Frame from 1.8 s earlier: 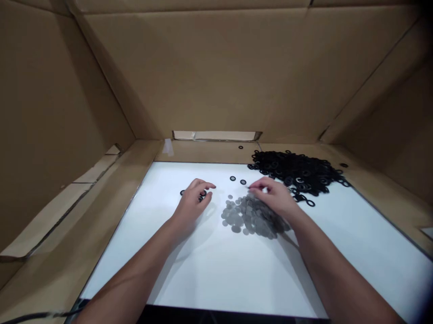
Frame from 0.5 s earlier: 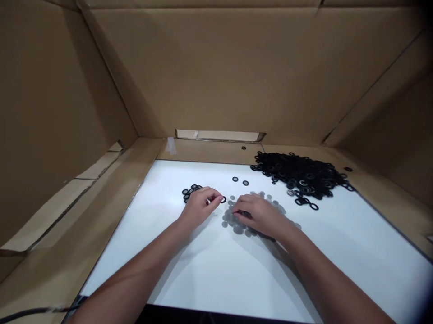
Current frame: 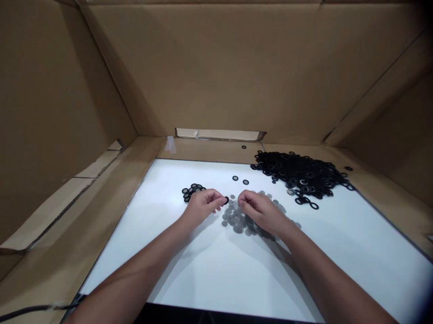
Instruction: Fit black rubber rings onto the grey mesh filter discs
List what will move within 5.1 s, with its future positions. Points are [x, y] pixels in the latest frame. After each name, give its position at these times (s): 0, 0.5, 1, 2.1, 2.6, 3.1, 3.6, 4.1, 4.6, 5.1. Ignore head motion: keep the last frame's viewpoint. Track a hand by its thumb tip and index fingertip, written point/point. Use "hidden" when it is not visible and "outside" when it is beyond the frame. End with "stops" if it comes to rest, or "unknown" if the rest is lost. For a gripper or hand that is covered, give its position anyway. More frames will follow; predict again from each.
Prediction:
black rubber ring: [226, 200] [231, 202] [233, 201] [233, 202] [233, 199] [234, 202] stops
left hand: [227, 199]/[223, 204] [234, 205]/[230, 205] stops
right hand: [241, 202]/[242, 209] [237, 203]/[237, 205] [234, 203]/[236, 204] [233, 206]/[235, 207] [232, 201]/[234, 203] [232, 205]/[235, 207] stops

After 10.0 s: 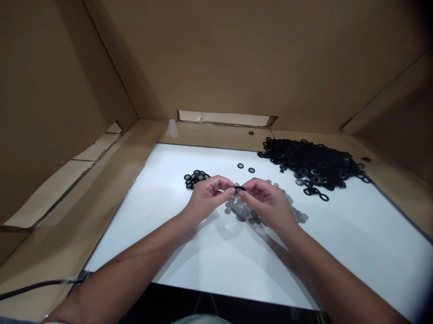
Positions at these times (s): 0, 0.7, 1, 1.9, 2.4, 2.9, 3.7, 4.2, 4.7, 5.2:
left hand: [235, 190]/[233, 189] [237, 194]/[236, 197] [239, 195]/[236, 199] [239, 197]/[236, 200] [236, 194]/[236, 197] [240, 196]/[234, 199] [238, 192]/[236, 197] [235, 193]/[232, 198] stops
right hand: [239, 192]/[242, 194] [235, 201]/[234, 193] [235, 202]/[236, 195] [234, 201]/[237, 198] [237, 201]/[230, 191] [235, 200]/[232, 192] [236, 196]/[234, 189] [236, 198]/[233, 190] stops

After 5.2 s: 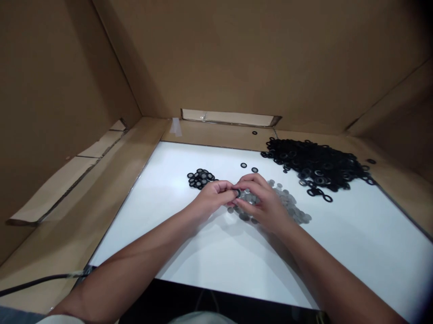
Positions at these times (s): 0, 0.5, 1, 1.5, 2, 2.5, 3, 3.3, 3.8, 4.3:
left hand: [236, 194]/[234, 197] [237, 194]/[233, 198] [237, 194]/[234, 197] [237, 195]/[234, 198] [237, 194]/[232, 197] [237, 195]/[235, 197] [237, 194]/[236, 196] [237, 192]/[237, 195] [239, 191]/[240, 183] [238, 189]/[240, 183]
right hand: [235, 198]/[232, 188] [235, 198]/[236, 189] [233, 199]/[233, 188] [236, 197]/[236, 190] [233, 198]/[236, 188] [232, 201]/[232, 188] [232, 201]/[231, 189] [235, 198]/[230, 188] [247, 190]/[245, 190] [247, 191]/[245, 189]

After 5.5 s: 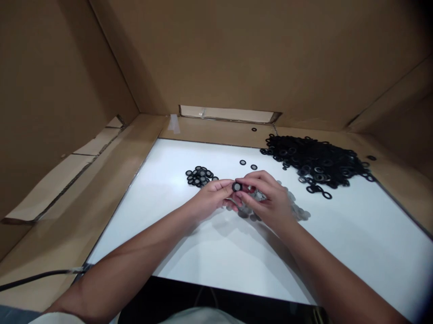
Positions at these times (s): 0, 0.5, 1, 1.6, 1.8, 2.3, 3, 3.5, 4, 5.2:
left hand: [239, 184]/[244, 193] [234, 177]/[244, 194] [237, 180]/[240, 198] [239, 187]/[238, 189] [239, 186]/[238, 188] [240, 187]/[241, 190] [238, 192]/[236, 195] stops
right hand: [242, 192]/[237, 183] [241, 191]/[237, 183] [238, 192]/[243, 188] [238, 191]/[238, 185] [238, 191]/[242, 186] [236, 194]/[243, 190] [237, 197]/[234, 188] [238, 197]/[233, 188] [238, 198]/[234, 187] [237, 196]/[237, 188]

